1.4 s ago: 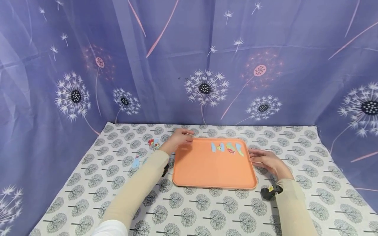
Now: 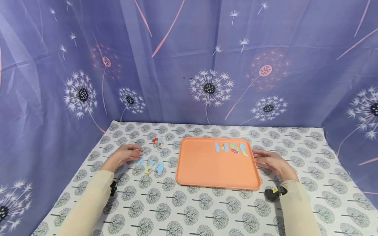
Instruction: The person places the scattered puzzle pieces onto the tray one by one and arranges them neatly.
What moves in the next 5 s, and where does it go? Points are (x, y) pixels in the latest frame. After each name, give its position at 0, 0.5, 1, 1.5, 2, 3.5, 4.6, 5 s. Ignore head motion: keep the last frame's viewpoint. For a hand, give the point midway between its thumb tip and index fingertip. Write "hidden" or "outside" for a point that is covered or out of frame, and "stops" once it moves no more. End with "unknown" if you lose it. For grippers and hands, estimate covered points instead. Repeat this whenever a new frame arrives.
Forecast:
blue puzzle piece with purple spot: (140, 161) (141, 161) (142, 159) (141, 158) (156, 149) (207, 144) (209, 147) (210, 148)
left hand: (143, 151) (144, 157) (144, 158) (144, 153) (157, 144) (208, 142) (210, 145) (210, 146)

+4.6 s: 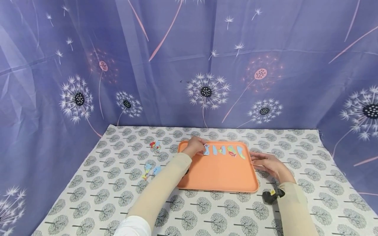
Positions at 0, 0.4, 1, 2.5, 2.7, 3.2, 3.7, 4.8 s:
red puzzle piece: (152, 145) (152, 145) (152, 145) (153, 144) (153, 144) (152, 144) (154, 143) (184, 139)
left hand: (208, 148) (208, 149) (199, 141) (153, 143) (154, 144) (154, 145) (155, 141) (186, 138)

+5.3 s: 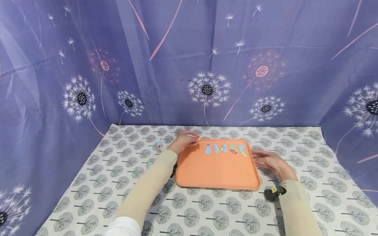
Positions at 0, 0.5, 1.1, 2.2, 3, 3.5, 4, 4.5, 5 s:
red puzzle piece: (198, 138) (201, 144) stops
left hand: (200, 138) (203, 144) (204, 146) (189, 137) (160, 140) (161, 144) (162, 145) (162, 143) (166, 140)

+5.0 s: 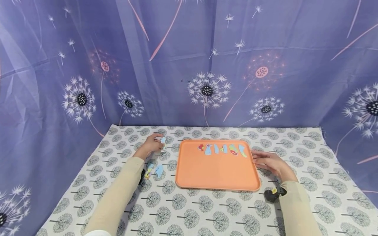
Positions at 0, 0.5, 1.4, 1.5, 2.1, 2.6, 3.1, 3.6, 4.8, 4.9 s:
blue puzzle piece with cartoon figure: (163, 143) (177, 142) (191, 145) (192, 146) stops
left hand: (166, 140) (179, 139) (193, 143) (194, 144) (196, 147) (195, 146) (188, 143) (174, 148) (160, 169) (160, 169)

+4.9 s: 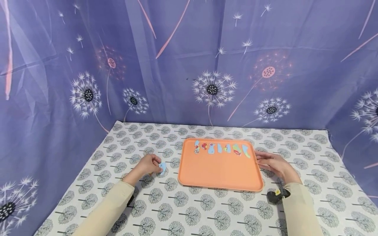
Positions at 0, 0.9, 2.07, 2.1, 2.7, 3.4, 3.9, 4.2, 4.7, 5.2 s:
curved light blue puzzle piece: (162, 167) (167, 165) (207, 151) (208, 151) (226, 151) (241, 156) (242, 160) stops
left hand: (163, 167) (168, 163) (208, 149) (209, 149) (226, 150) (242, 154) (243, 159) (243, 160) (243, 161) (241, 158)

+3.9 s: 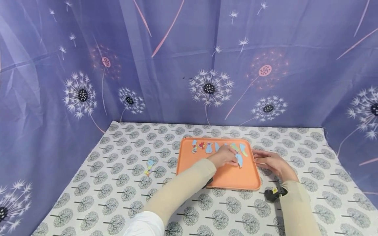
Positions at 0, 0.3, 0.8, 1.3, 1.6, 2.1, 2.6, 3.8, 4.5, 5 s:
left hand: (240, 158) (240, 159) (241, 160) (238, 157) (234, 152) (209, 146) (181, 148) (150, 162) (151, 167) (152, 167)

